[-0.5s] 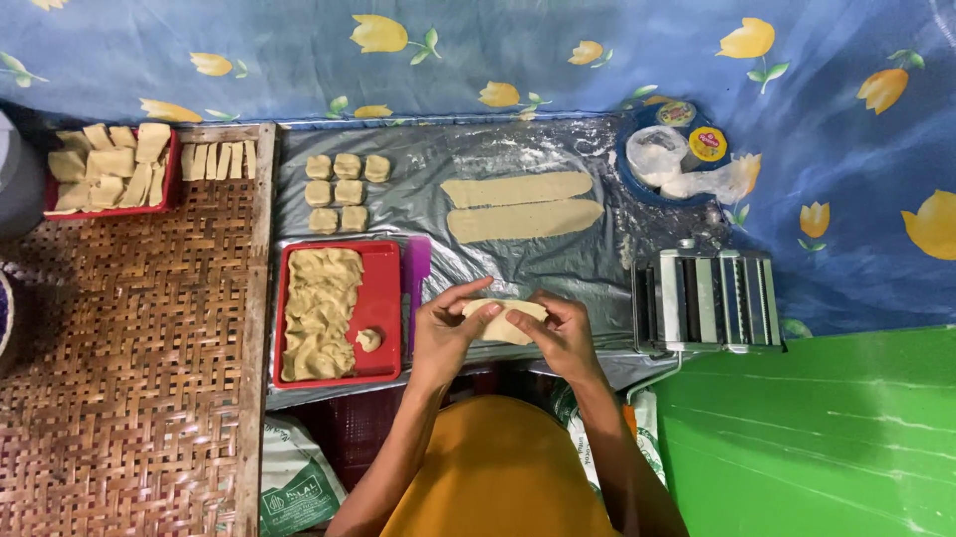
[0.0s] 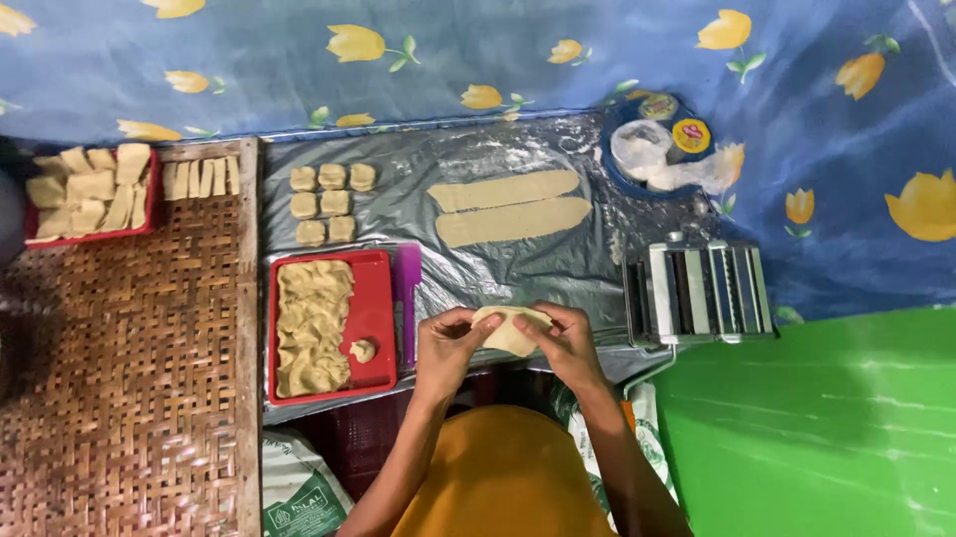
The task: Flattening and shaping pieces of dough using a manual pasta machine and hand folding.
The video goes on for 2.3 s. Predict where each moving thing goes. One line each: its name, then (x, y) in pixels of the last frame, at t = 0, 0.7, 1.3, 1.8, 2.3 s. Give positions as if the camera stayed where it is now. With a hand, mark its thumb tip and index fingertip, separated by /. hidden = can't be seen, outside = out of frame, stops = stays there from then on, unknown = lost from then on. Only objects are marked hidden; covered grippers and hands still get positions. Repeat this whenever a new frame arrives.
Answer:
flattened piece of dough: (511, 330) (554, 303) (631, 307) (668, 335) (678, 332)
left hand: (503, 322)/(494, 324) (537, 302)/(510, 269) (636, 313)/(635, 304) (674, 328)/(673, 324) (682, 320)/(678, 320)
right hand: (515, 324)/(528, 339) (565, 308)/(570, 313) (633, 320)/(633, 315) (679, 321)/(685, 307) (696, 318)/(698, 308)

